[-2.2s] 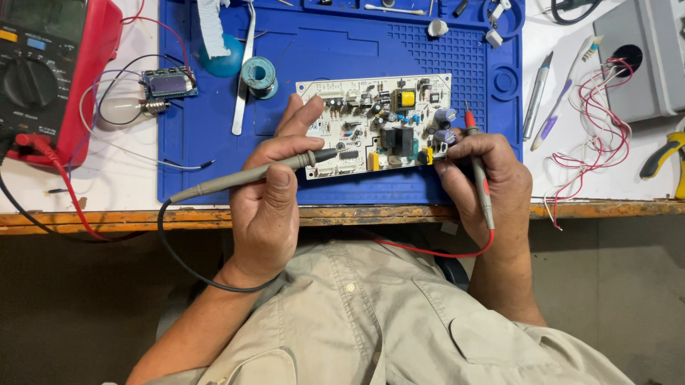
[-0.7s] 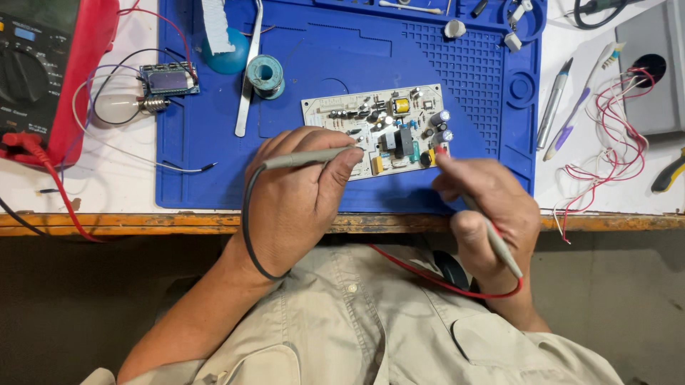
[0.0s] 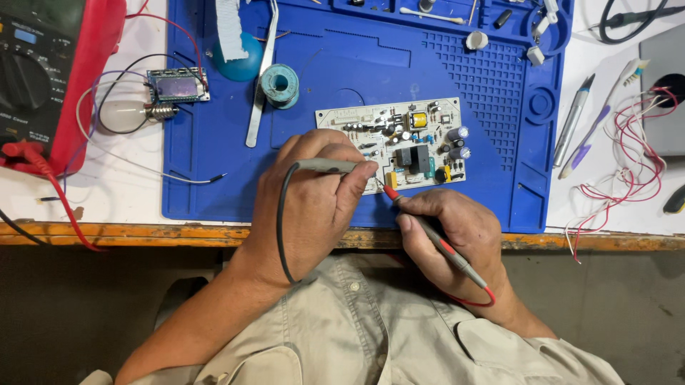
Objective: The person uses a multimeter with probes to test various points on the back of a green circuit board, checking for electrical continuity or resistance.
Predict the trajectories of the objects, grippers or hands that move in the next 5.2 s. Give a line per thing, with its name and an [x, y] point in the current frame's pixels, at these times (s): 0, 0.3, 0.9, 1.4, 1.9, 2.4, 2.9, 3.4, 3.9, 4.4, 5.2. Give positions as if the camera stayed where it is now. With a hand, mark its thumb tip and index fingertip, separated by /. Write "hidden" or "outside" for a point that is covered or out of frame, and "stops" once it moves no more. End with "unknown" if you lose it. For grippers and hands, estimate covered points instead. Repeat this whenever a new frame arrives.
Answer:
grey multimeter probe with black lead: [330, 166] [345, 152] [401, 127] [400, 124] [330, 138] [333, 144] [344, 144] [350, 140] [361, 129] [363, 131] [346, 137]
grey and red multimeter probe with red lead: [437, 238] [435, 239] [447, 231] [451, 228] [459, 226] [445, 216] [447, 217] [442, 214] [444, 206] [443, 206] [435, 216]
left hand: [373, 166]/[358, 170] [381, 163]/[362, 166] [398, 160]/[378, 157] [400, 158]/[383, 155] [369, 159]/[354, 156] [369, 161]/[350, 160] [376, 163]/[351, 161] [377, 161]/[349, 162] [377, 159]/[354, 157] [379, 159]/[355, 158] [376, 160]/[349, 156]
right hand: [407, 219]/[405, 209] [407, 219]/[406, 209] [414, 211]/[413, 200] [416, 206]/[414, 196] [424, 212]/[429, 201] [403, 198]/[405, 193] [403, 198]/[406, 194] [400, 192]/[404, 192] [402, 185]/[406, 181] [400, 186]/[403, 182] [393, 195]/[396, 191]

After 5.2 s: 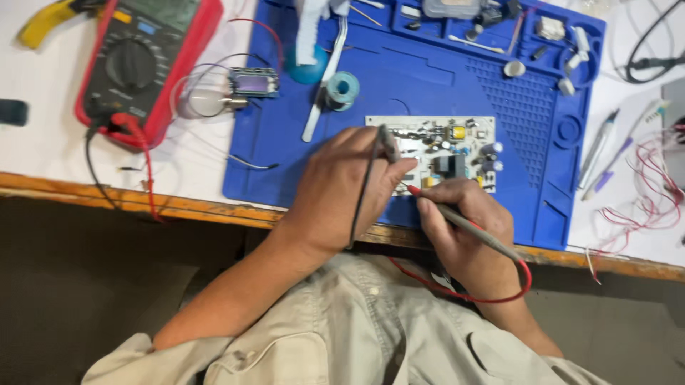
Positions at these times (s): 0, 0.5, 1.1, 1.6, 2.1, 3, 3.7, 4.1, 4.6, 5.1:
green and white circuit board: [430, 155] [436, 157] [433, 157] [433, 149] [434, 135] [456, 114] [457, 113] [456, 113] [480, 139] [461, 144]
grey multimeter probe with black lead: [389, 143] [338, 148] [351, 141] [351, 121] [342, 115] [328, 114] [329, 117] [328, 119] [337, 158] [352, 132]
grey and red multimeter probe with red lead: [464, 222] [544, 222] [510, 195] [515, 188] [529, 169] [546, 151] [546, 150] [548, 149] [585, 160] [555, 145]
left hand: [414, 166]/[390, 161] [381, 142]/[382, 129] [389, 136]/[386, 119] [390, 120]/[389, 109] [386, 111]/[390, 105] [367, 103]/[391, 94] [367, 109]/[391, 93] [367, 110]/[390, 94] [395, 155]/[412, 129] [398, 128]/[414, 120]
right hand: [425, 200]/[428, 197] [518, 196]/[525, 181] [470, 189]/[499, 156] [486, 171]/[507, 160] [502, 149]/[526, 139] [504, 141]/[543, 117] [505, 140]/[542, 115] [505, 138]/[544, 115] [546, 136]/[586, 121] [524, 117]/[555, 103]

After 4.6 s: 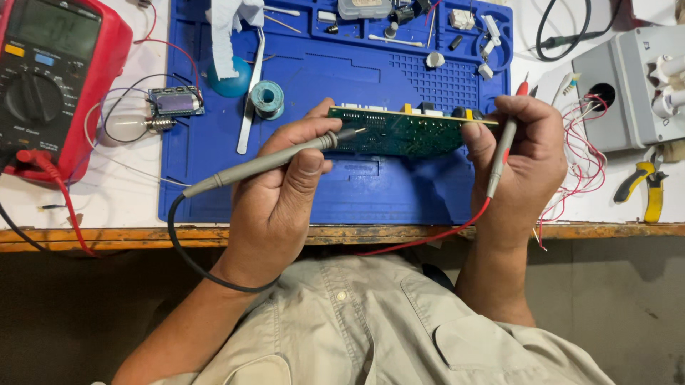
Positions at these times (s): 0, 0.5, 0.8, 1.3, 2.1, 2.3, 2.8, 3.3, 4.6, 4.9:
green and white circuit board: [407, 130] [396, 138] [391, 128] stops
grey multimeter probe with black lead: [262, 164] [280, 137] [295, 127] [311, 142] [322, 155] [321, 156] [323, 156] [325, 155] [340, 151] [341, 150]
grey and red multimeter probe with red lead: [506, 139] [483, 129] [466, 126] [463, 196] [444, 199] [444, 199] [442, 197] [441, 196] [447, 196] [447, 196]
left hand: [315, 154]/[337, 127] [321, 128]/[342, 120] [334, 123]/[345, 117] [346, 139]/[351, 131] [357, 153]/[357, 146] [358, 152]/[358, 144] [357, 154]/[358, 144] [359, 153]/[357, 144] [365, 156]/[365, 147] [365, 155]/[368, 148]
right hand: [468, 121]/[503, 103] [450, 106]/[477, 90] [442, 109]/[461, 85] [435, 183]/[417, 148] [415, 182]/[409, 170] [417, 182]/[409, 171] [414, 182]/[406, 172] [413, 182]/[405, 170] [417, 176]/[411, 166] [417, 178]/[412, 167]

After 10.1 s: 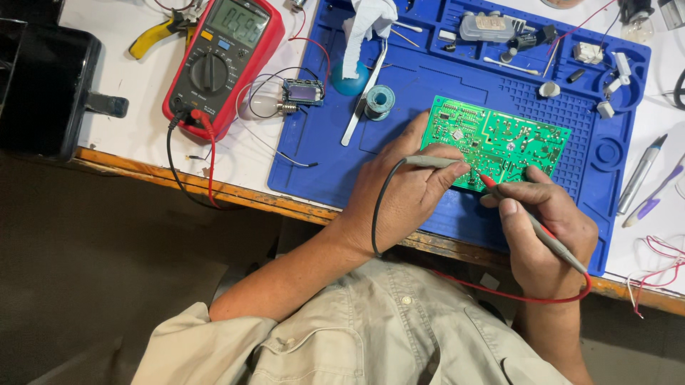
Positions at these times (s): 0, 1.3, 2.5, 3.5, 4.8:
grey multimeter probe with black lead: [433, 161] [435, 163] [408, 159] [410, 159] [403, 160]
grey and red multimeter probe with red lead: [537, 227] [535, 226] [529, 229] [518, 227] [605, 212]
left hand: [461, 169]/[459, 160] [461, 169]/[458, 159] [444, 161]/[442, 160] [442, 162]/[440, 159] [437, 166]/[438, 161]
right hand: [508, 199]/[503, 189] [508, 199]/[503, 190] [499, 207]/[495, 195] [489, 208]/[485, 197] [585, 184]/[588, 161]

